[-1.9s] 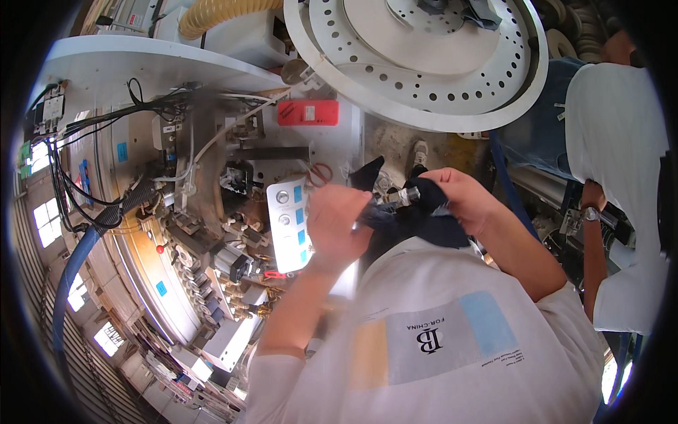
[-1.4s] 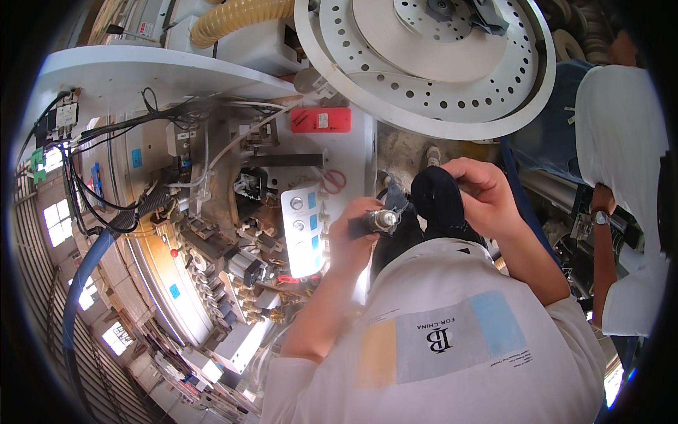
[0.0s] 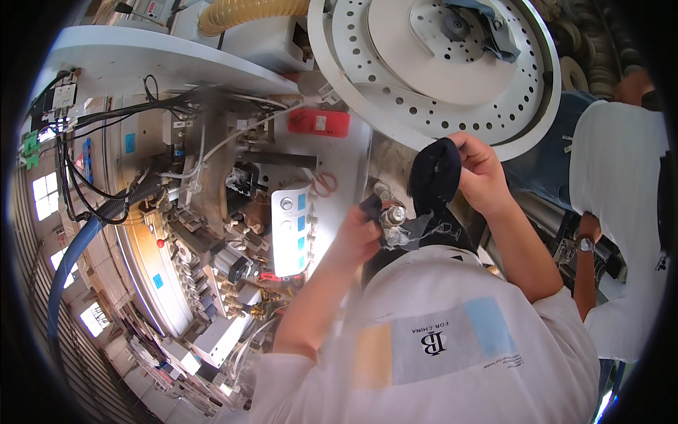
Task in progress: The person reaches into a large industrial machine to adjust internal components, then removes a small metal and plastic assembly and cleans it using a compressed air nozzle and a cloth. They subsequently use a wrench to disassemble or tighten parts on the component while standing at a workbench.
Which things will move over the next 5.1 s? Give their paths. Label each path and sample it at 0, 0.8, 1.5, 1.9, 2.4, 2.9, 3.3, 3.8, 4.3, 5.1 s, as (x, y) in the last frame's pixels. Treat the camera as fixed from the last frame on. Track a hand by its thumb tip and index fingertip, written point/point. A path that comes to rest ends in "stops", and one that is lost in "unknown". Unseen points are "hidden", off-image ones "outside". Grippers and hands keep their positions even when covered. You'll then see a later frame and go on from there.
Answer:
metal valve assembly wrapped in dark cloth: (392, 217) (371, 195) (363, 215) (348, 252) (322, 286) (353, 264) (354, 260) (359, 218) (343, 204) (335, 214)
dark cloth rag: (435, 175) (458, 90) stops
red-handled adjustable wrench: hidden (274, 278) (274, 278) (274, 278) (274, 278) (274, 278) (268, 275) (295, 315) (332, 303) (331, 297)
white string: hidden hidden hidden hidden hidden hidden hidden hidden (324, 284) (327, 265)
left hand: (379, 228)/(396, 204) (367, 207)/(373, 188) (367, 223)/(367, 207) (356, 258)/(354, 244) (333, 293)/(335, 284) (280, 270)/(274, 273) (272, 270)/(274, 273) (314, 307)/(313, 306) (346, 299)/(350, 299) (342, 287)/(356, 287)
right hand: (442, 171)/(438, 155) (483, 102)/(478, 95) (395, 238)/(377, 206) (366, 260)/(356, 243) (339, 285)/(335, 277) (368, 259)/(366, 249) (370, 256)/(370, 247) (363, 214)/(369, 208) (344, 205)/(352, 197) (340, 279)/(336, 268)

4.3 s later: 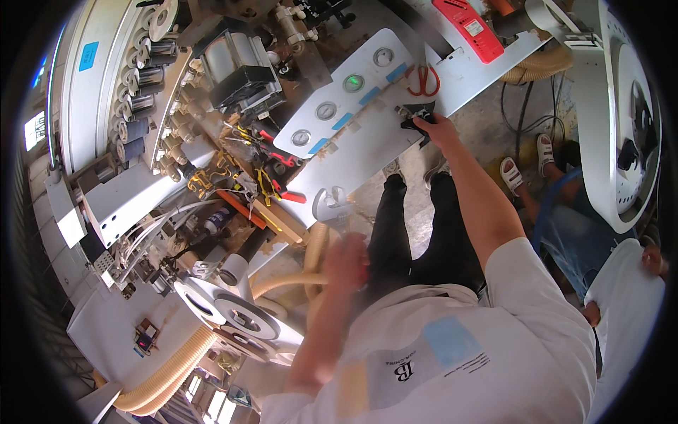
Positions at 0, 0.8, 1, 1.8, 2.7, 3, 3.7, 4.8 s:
red-handled adjustable wrench: (344, 235) (407, 240) (420, 245) (442, 256) (430, 263) (427, 264) (432, 225) (407, 237)
white string: (335, 197) (404, 181) (418, 193) (459, 227) (454, 247) (453, 243) (447, 197) (428, 207)
left hand: (356, 237)/(360, 240) (407, 228)/(417, 237) (414, 211)/(421, 225) (438, 237)/(429, 248) (434, 255)/(415, 252) (435, 260)/(416, 256) (431, 222)/(416, 223) (412, 238)/(398, 241)
right hand: (414, 120)/(422, 119) (422, 217)/(418, 195) (435, 229)/(434, 211) (472, 240)/(472, 218) (462, 255)/(463, 247) (461, 248)/(459, 241) (458, 195)/(458, 192) (432, 202)/(438, 204)

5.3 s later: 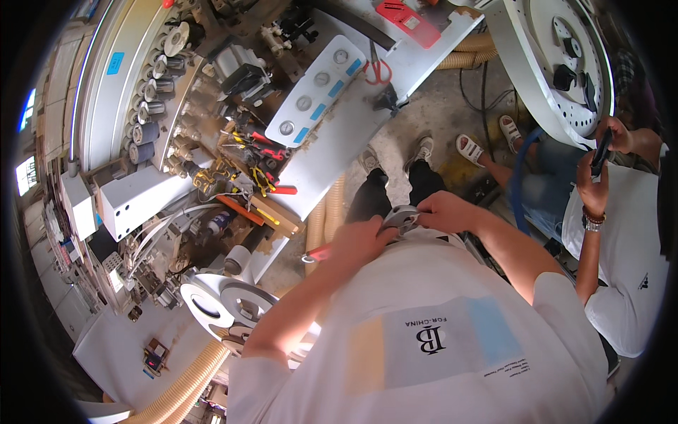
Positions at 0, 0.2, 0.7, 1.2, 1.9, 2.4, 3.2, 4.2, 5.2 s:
metal valve assembly wrapped in dark cloth: (387, 100) (387, 100) (387, 100) (387, 100) (387, 100) (387, 100) (382, 97) (491, 116) (597, 174)
red-handled adjustable wrench: (379, 228) (386, 232) (395, 222) (360, 214) (393, 219) (317, 224) (329, 258) (352, 188) (502, 159)
white string: (409, 219) (412, 223) (428, 223) (420, 218) (408, 212) (468, 153) hidden hidden hidden
left hand: (394, 232)/(378, 230) (399, 237)/(381, 236) (400, 230)/(387, 225) (372, 221)/(364, 219) (393, 224)/(388, 224) (307, 217)/(324, 238) (339, 262)/(340, 257) (356, 183)/(356, 198) (498, 170)/(494, 161)
right hand: (419, 219)/(426, 225) (423, 215)/(427, 227) (451, 214)/(458, 231) (446, 188)/(458, 200) (416, 206)/(417, 204) (467, 158)/(474, 158) (382, 109)/(396, 92) (475, 126)/(473, 124) (569, 178)/(562, 175)

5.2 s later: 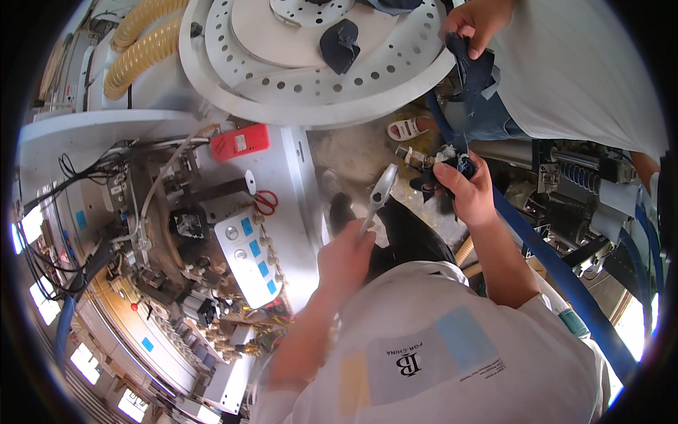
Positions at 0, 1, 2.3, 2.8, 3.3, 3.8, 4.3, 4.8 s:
metal valve assembly wrapped in dark cloth: (441, 166) (383, 186) (387, 177) (362, 186) (348, 183) stops
red-handled adjustable wrench: (370, 214) (319, 186) (304, 206) (295, 196) (296, 191) (294, 183) (297, 184) (300, 189)
left hand: (370, 235)/(365, 223) (336, 192)/(327, 177) (309, 211)/(312, 228) (313, 204)/(304, 193) (306, 196)/(296, 195) (300, 194)/(294, 193) (306, 195)/(296, 194) (307, 198)/(296, 198)
right hand: (441, 164)/(436, 163) (366, 185)/(369, 182) (379, 185)/(382, 176) (341, 199)/(362, 196) (332, 189)/(353, 186) (333, 186)/(352, 184) (334, 185)/(350, 183) (338, 187)/(346, 180)

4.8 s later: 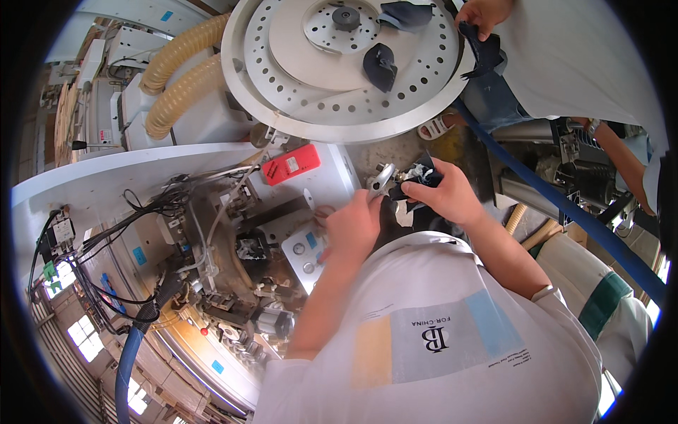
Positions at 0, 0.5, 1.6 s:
metal valve assembly wrapped in dark cloth: (414, 178) (406, 184) (408, 208)
red-handled adjustable wrench: (371, 194) (369, 201) (352, 226)
left hand: (378, 200)/(368, 202) (377, 206)/(362, 208) (374, 224)/(363, 219)
right hand: (408, 185)/(412, 179) (398, 196)/(411, 194) (403, 218)/(410, 223)

